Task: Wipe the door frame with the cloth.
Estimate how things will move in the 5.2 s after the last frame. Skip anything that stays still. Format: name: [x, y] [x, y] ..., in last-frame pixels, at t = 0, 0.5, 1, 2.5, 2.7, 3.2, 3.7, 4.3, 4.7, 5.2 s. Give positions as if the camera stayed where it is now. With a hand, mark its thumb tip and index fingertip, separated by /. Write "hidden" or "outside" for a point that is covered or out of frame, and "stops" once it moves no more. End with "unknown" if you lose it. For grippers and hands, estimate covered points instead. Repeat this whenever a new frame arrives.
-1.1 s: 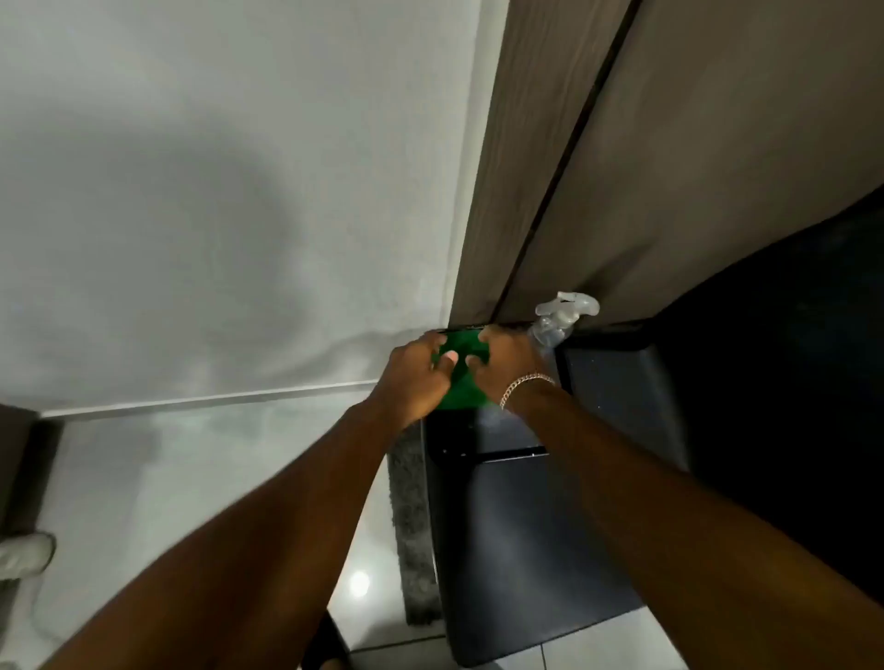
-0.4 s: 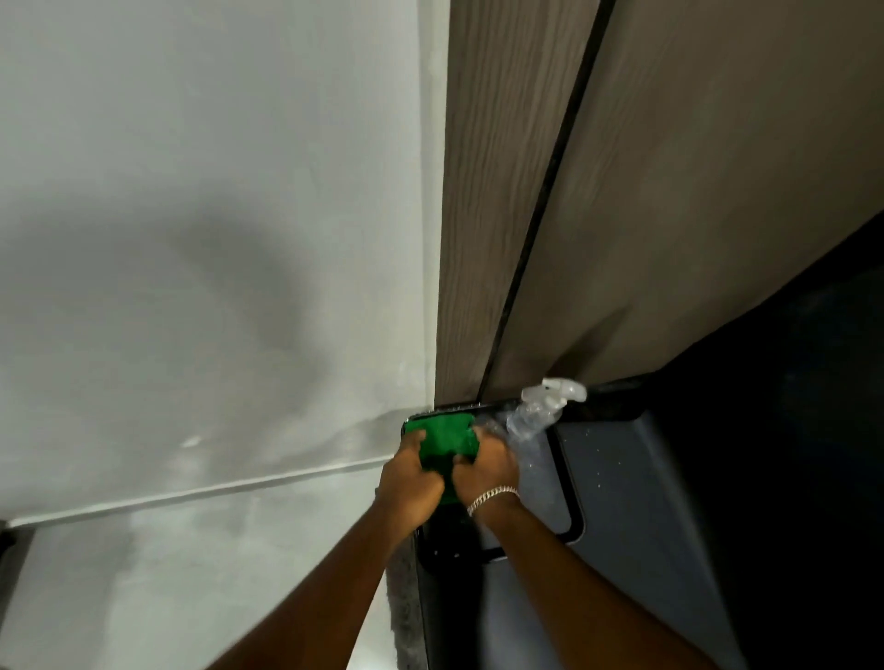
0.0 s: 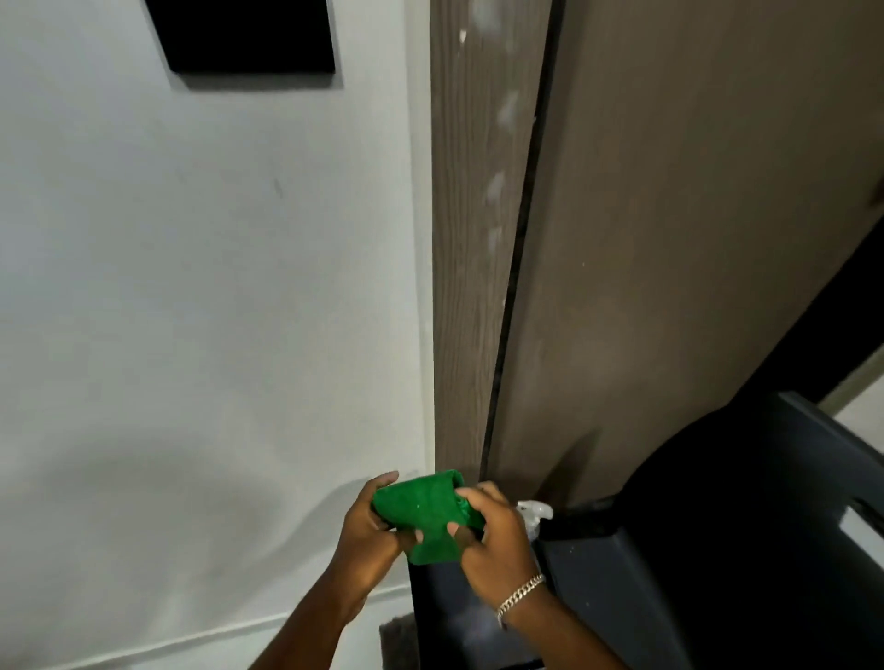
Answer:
green cloth: [428, 514] [482, 274] [477, 267] [476, 214] [486, 178] [483, 156] [473, 120] [486, 58] [463, 48] [468, 33]
left hand: [415, 540]/[407, 484] [454, 295]/[444, 258] [260, 79]/[263, 10] [264, 54]/outside [267, 50]/outside [263, 56]/outside [265, 52]/outside [262, 46]/outside [261, 46]/outside [320, 75]/outside
right hand: [459, 526]/[448, 496] [520, 288]/[549, 239] [430, 271]/[501, 215] [423, 208]/[520, 173] [434, 167]/[540, 142] [430, 147]/[544, 93] [401, 132]/[506, 55] [405, 74]/outside [390, 81]/outside [381, 110]/outside

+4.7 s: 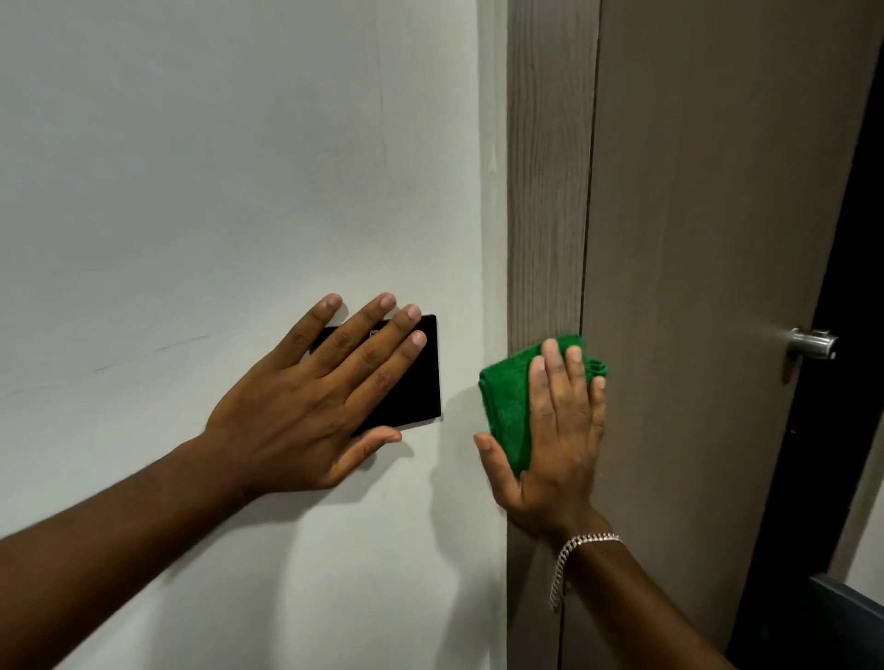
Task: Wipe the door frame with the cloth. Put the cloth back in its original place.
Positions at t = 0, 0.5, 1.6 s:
green cloth: [536, 399] [538, 391] outside
left hand: [397, 415]/[408, 317] [452, 440]/[453, 361] outside
right hand: [483, 419]/[544, 351] [479, 439]/[540, 345] outside

